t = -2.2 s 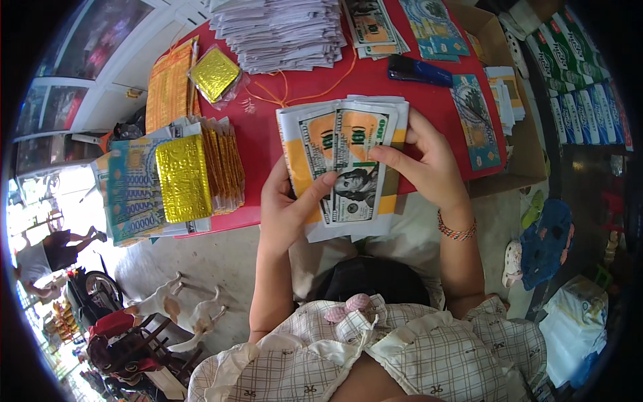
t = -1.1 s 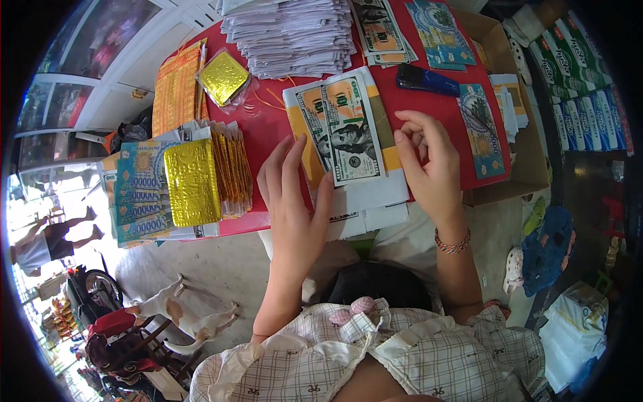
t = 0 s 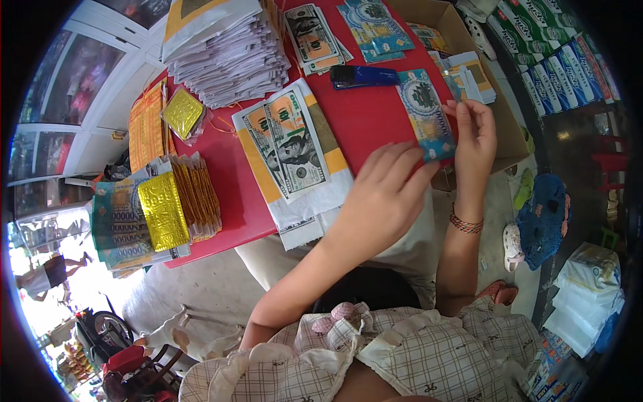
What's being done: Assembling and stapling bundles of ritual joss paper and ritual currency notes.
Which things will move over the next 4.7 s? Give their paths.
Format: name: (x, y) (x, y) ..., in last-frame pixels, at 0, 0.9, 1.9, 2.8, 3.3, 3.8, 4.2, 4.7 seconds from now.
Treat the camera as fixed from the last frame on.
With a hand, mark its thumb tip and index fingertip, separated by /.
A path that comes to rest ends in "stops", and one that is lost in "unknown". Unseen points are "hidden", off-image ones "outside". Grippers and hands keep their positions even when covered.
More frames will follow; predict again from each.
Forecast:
single blue ritual banknote: (425, 114) (401, 142) hidden hidden hidden hidden hidden hidden
pack of blue ritual banknotes: (375, 24) (375, 24) (375, 24) (372, 25) (378, 20) (351, 11) (242, 163) (262, 161)
left hand: (419, 195)/(433, 165) (348, 158)/(266, 126) (395, 229)/(420, 211) (273, 165)/(278, 155) (270, 164)/(275, 151) (282, 173)/(279, 146) (272, 203)/(286, 134) (319, 202)/(282, 128)
right hand: (461, 103)/(458, 101) (431, 116)/(440, 116) (497, 121)/(498, 117) (385, 28)/(394, 26) (396, 20)/(402, 22) (392, 30)/(405, 24) (291, 215)/(287, 188) (306, 200)/(309, 192)

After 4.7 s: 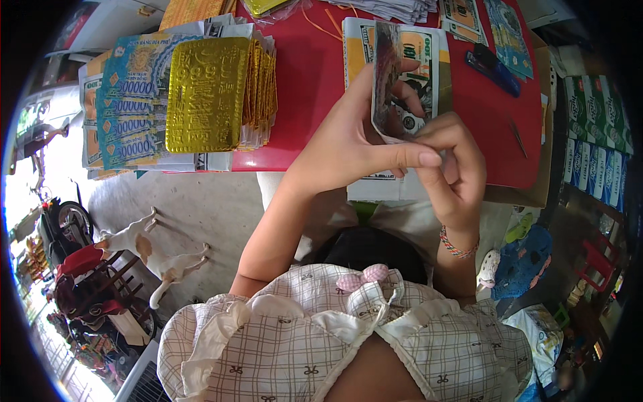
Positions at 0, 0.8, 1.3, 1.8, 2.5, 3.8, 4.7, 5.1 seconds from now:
pack of blue ritual banknotes: (387, 88) (442, 112) (426, 101) (435, 110) (427, 108) (434, 112) (493, 119) (498, 133)
left hand: (434, 171)/(406, 65) (387, 86)/(387, 110) (357, 73)/(371, 89) (369, 72)/(383, 67) (349, 66)/(355, 55) (355, 82)/(374, 79) (450, 147)/(461, 128) (446, 142)/(460, 131)
right hand: (411, 158)/(415, 151) (506, 124)/(498, 109) (481, 158)/(491, 110) (481, 172)/(498, 113) (470, 165)/(490, 114) (493, 143)/(500, 134) (490, 128)/(476, 128) (483, 134)/(469, 171)

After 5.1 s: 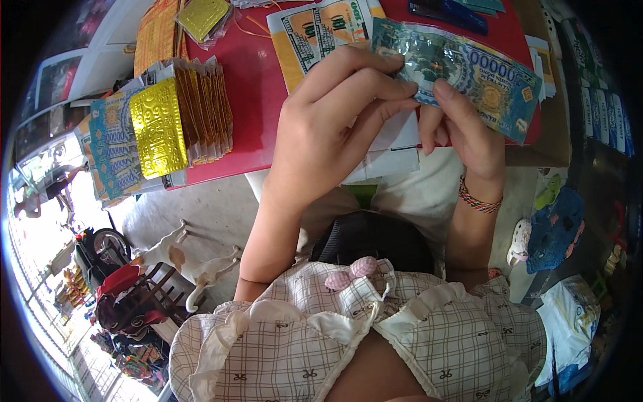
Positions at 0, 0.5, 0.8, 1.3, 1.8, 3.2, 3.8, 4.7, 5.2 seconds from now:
pack of blue ritual banknotes: (454, 78) (443, 84) (438, 82) (448, 72) (457, 85) (437, 74) (336, 73) (397, 100) outside
left hand: (396, 106)/(403, 89) (321, 47)/(325, 46) (296, 48)/(317, 50) (290, 56)/(305, 55) (334, 82)/(346, 74) (344, 89)/(335, 79) (282, 81)/(297, 78) (289, 209)/(351, 134) outside
right hand: (436, 85)/(435, 133) (415, 96)/(410, 124) (407, 98)/(405, 125) (429, 84)/(416, 125) (433, 111)/(434, 72) (474, 93)/(473, 72) (604, 142)/(582, 99) (473, 14)/outside unknown

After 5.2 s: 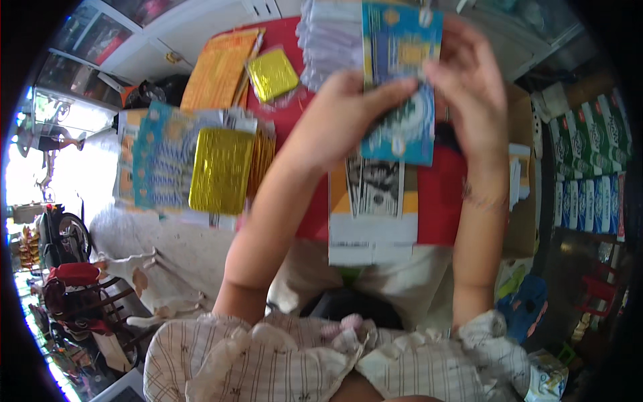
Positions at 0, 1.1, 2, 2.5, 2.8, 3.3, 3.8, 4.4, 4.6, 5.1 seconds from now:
pack of blue ritual banknotes: (400, 82) (341, 59) (349, 63) (362, 73) (358, 77) (346, 60) (347, 67) (343, 59) (350, 59) (363, 61)
fan of blue ritual banknotes: hidden (397, 89) (417, 75) (436, 81) (506, 135) (403, 88) (435, 67) (403, 90) (404, 87) (466, 83)
left hand: (410, 84)/(415, 92) (383, 95)/(390, 82) (388, 91)/(389, 78) (383, 86)/(387, 81) (387, 85)/(384, 77) (385, 99)/(382, 77) (382, 84)/(379, 76) (379, 83)/(377, 67) (377, 95)/(376, 74) (387, 95)/(381, 82)
right hand: (429, 53)/(437, 21) (414, 82)/(414, 51) (437, 69)/(437, 46) (473, 91)/(448, 65) (505, 88)/(483, 71) (418, 78)/(420, 54) (465, 64)/(469, 40) (420, 91)/(416, 59) (414, 76)/(408, 62) (502, 77)/(494, 37)

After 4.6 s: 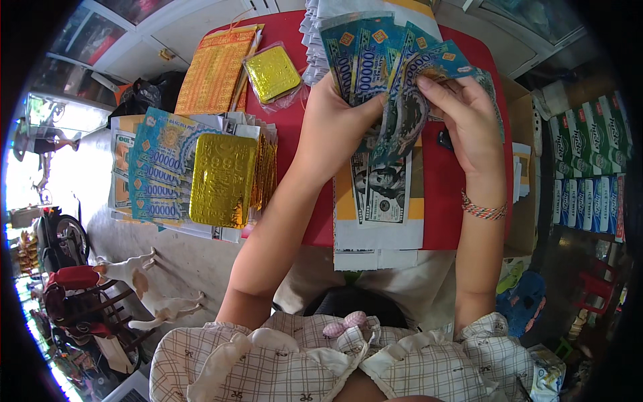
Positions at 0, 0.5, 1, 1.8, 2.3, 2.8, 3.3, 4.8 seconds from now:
pack of blue ritual banknotes: (362, 62) (372, 66) (450, 170) (478, 194) stops
fan of blue ritual banknotes: (414, 90) (478, 90) (561, 214) (544, 146) (364, 155) (382, 167) (387, 164) (380, 166)
left hand: (386, 98)/(385, 76) (397, 100)/(391, 85) (451, 152)/(448, 135) (474, 141)/(467, 112) (338, 156)/(337, 146) (358, 180)/(360, 161) (362, 184)/(367, 162) (344, 169)/(361, 156)
right hand: (425, 80)/(418, 64) (515, 86)/(509, 43) (591, 174)/(584, 116) (565, 116)/(544, 70) (387, 138)/(369, 108) (401, 149)/(404, 121) (407, 145)/(415, 122) (406, 152)/(405, 122)

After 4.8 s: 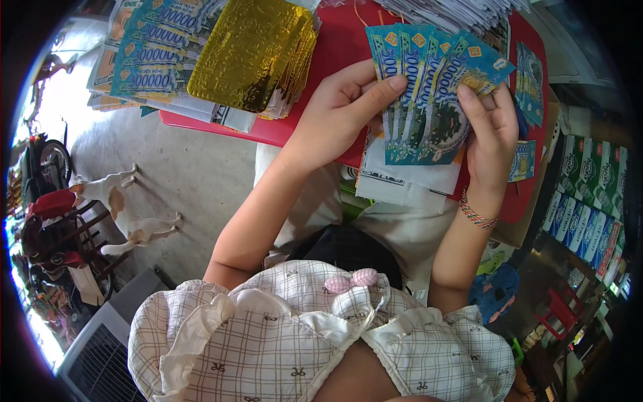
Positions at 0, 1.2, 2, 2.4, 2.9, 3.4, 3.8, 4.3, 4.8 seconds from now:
fan of blue ritual banknotes: (434, 92) (421, 84) (418, 84) (415, 84) (415, 88) (439, 129) (428, 129) (429, 127) (421, 132)
left hand: (398, 79)/(414, 75) (403, 92)/(399, 53) (403, 90)/(396, 53) (409, 102)/(397, 53) (404, 95)/(394, 55) (432, 136)/(426, 88) (419, 140)/(412, 95) (422, 143)/(407, 107) (406, 92)/(401, 51)
right hand: (466, 88)/(467, 61) (455, 87)/(463, 63) (450, 83)/(464, 62) (446, 83)/(462, 62) (463, 86)/(473, 65) (495, 156)/(503, 137) (465, 184)/(468, 170) (425, 196)/(418, 182) (426, 192)/(415, 178)

